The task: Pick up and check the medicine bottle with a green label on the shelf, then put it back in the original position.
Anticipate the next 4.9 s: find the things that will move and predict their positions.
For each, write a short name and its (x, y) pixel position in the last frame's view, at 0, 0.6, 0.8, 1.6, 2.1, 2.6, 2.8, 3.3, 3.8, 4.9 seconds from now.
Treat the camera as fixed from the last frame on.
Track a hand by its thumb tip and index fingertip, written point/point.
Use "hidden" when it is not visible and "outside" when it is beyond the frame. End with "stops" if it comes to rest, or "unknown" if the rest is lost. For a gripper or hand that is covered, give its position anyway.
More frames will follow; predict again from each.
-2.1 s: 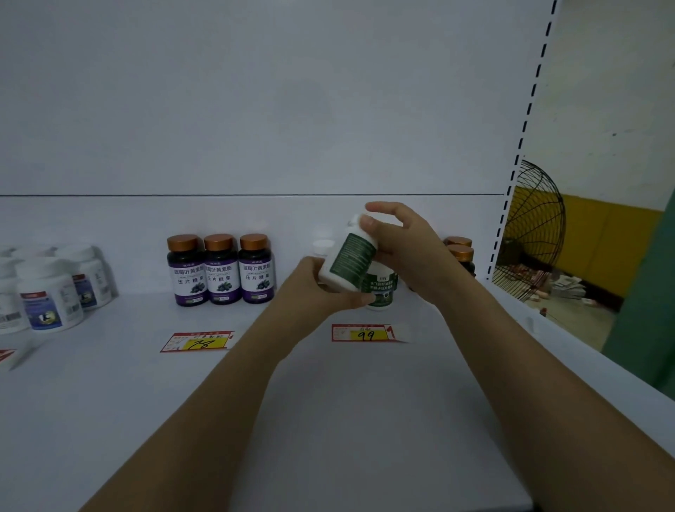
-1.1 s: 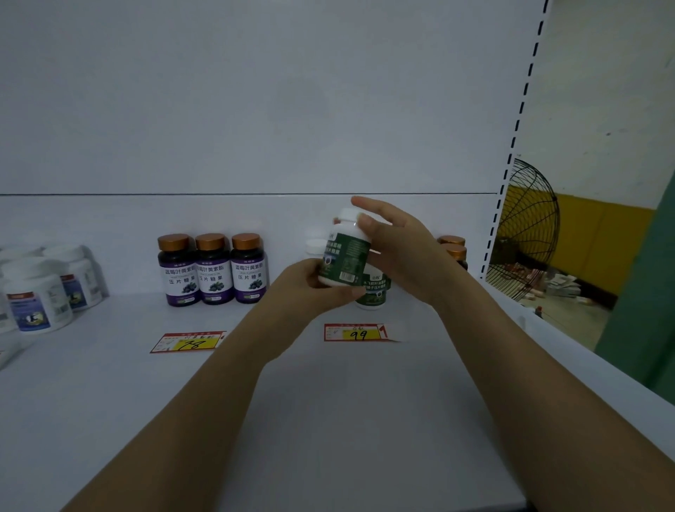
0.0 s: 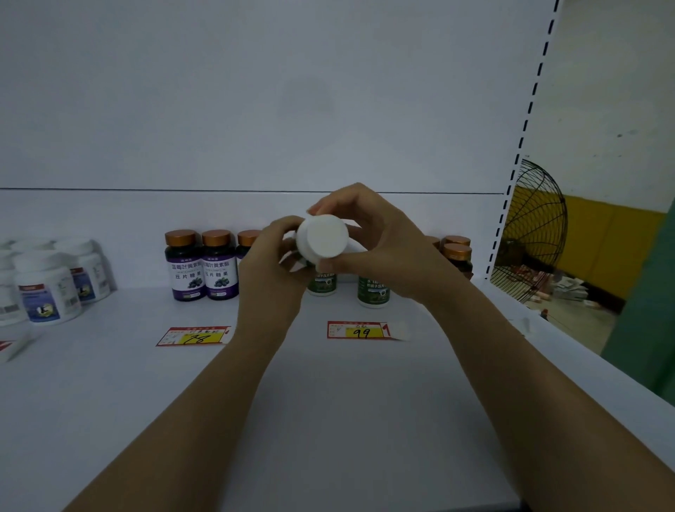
white medicine bottle with green label: (320, 240) (360, 263) (358, 265) (354, 252) (352, 262) (357, 219) (348, 217) (354, 221) (350, 261) (352, 266)
left hand: (328, 259)/(305, 220) (359, 238)/(361, 271) (353, 234)/(363, 277) (362, 294)/(345, 261) (361, 304)/(346, 274) (326, 314)/(309, 291) stops
right hand: (319, 264)/(321, 215) (349, 222)/(344, 251) (347, 229)/(343, 252) (353, 217)/(353, 208) (343, 228)/(347, 219) (349, 190)/(351, 185) (346, 185)/(350, 180) (359, 188)/(362, 185) (347, 233)/(353, 229) (370, 235)/(384, 229)

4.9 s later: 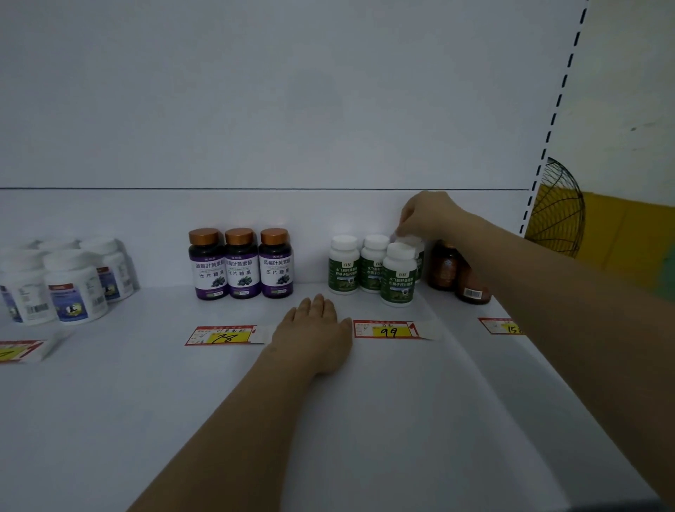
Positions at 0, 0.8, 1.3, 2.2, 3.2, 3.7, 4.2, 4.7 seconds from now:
white medicine bottle with green label: (412, 257) (388, 257) (389, 269) (398, 251) (390, 247) (394, 251) (391, 247) (401, 252)
left hand: (348, 317)/(329, 292) (400, 294)/(391, 278) (402, 306)/(391, 297) (404, 294)/(399, 271) (406, 285)/(390, 258) (407, 289)/(392, 264) (403, 289)/(393, 266) (406, 291)/(398, 267)
right hand: (393, 232)/(406, 226) (372, 197)/(385, 219) (387, 221)/(381, 243) (399, 209)/(393, 202) (395, 210)/(390, 199) (393, 212)/(385, 210) (394, 216)/(381, 211) (398, 214)/(383, 226)

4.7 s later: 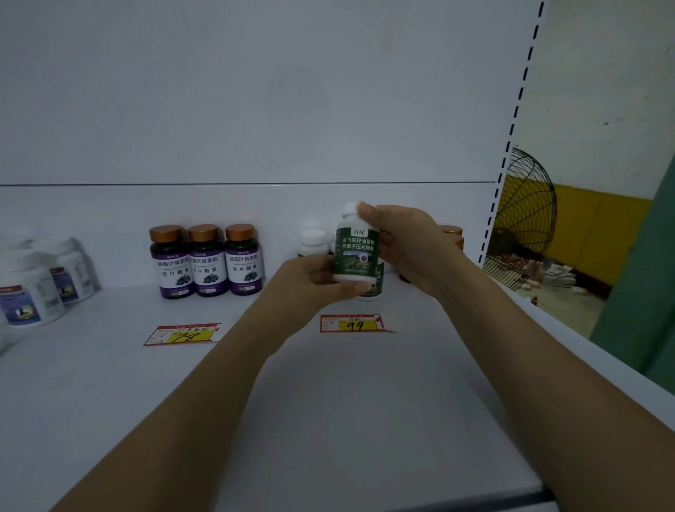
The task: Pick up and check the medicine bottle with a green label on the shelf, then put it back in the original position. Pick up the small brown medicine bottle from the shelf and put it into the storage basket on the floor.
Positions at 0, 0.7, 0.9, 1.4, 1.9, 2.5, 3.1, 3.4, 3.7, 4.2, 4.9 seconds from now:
white medicine bottle with green label: (356, 245) (320, 230) (318, 231) (367, 263) (356, 257) (359, 213) (382, 212) (376, 243) (377, 254) (385, 249) (385, 249)
left hand: (367, 284)/(361, 261) (326, 248)/(311, 207) (320, 242)/(314, 201) (364, 246)/(368, 283) (361, 300)/(358, 271) (341, 283)/(330, 253) (305, 305)/(291, 287) (305, 307)/(291, 290) (304, 308)/(289, 291) (355, 271)/(332, 285) (477, 310)/(417, 283)
right hand: (358, 207)/(346, 219) (304, 254)/(315, 200) (302, 248)/(315, 197) (356, 216)/(358, 246) (351, 233)/(353, 217) (357, 172)/(362, 177) (378, 184)/(387, 176) (370, 222)/(377, 223) (377, 227)/(383, 233) (419, 196)/(417, 203) (440, 244)/(442, 230)

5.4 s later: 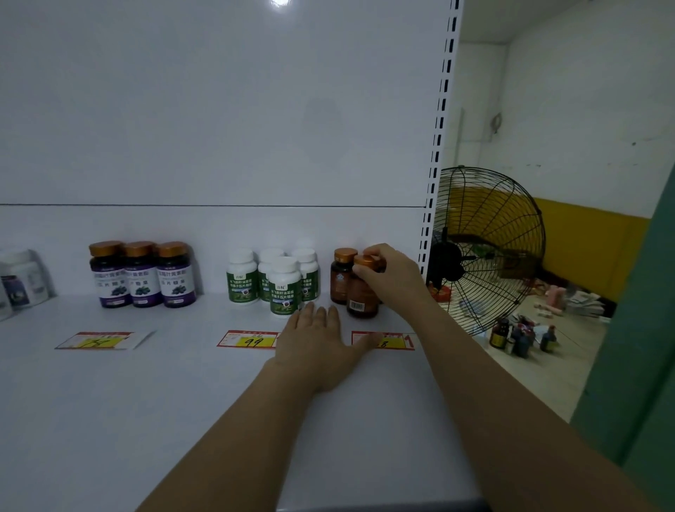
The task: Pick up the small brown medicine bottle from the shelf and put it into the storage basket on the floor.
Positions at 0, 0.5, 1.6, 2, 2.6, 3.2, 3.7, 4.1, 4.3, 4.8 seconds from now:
small brown medicine bottle with orange cap: (364, 287) (346, 259) (351, 261) (354, 258) (353, 261) (352, 261) (346, 274) (343, 287) (350, 268) (375, 285)
left hand: (375, 334)/(333, 299) (366, 294)/(353, 277) (366, 295)/(361, 285) (373, 292)/(358, 279) (371, 293)/(360, 278) (379, 288)/(349, 280) (368, 306)/(351, 290) (356, 316)/(336, 304) (366, 316)/(330, 293) (348, 307)/(312, 283)
right hand: (356, 263)/(364, 249) (354, 235)/(346, 227) (359, 230)/(348, 221) (363, 229)/(349, 222) (367, 230)/(349, 222) (367, 232)/(346, 232) (355, 245)/(337, 238) (336, 262)/(327, 249) (341, 235)/(334, 221) (358, 256)/(354, 240)

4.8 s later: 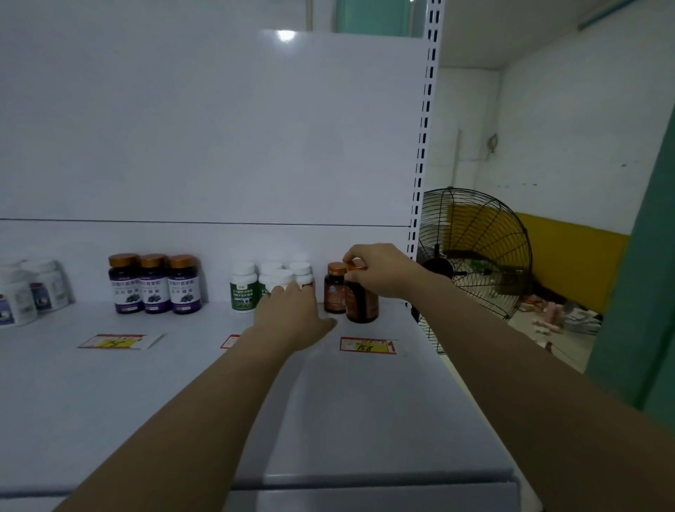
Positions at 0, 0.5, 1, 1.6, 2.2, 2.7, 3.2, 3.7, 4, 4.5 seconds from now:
small brown medicine bottle with orange cap: (362, 296) (189, 274) outside hidden outside outside outside outside outside outside
left hand: (337, 314)/(307, 293) (172, 315)/(151, 315) outside unknown
right hand: (346, 270)/(344, 256) (173, 248)/(171, 237) outside unknown

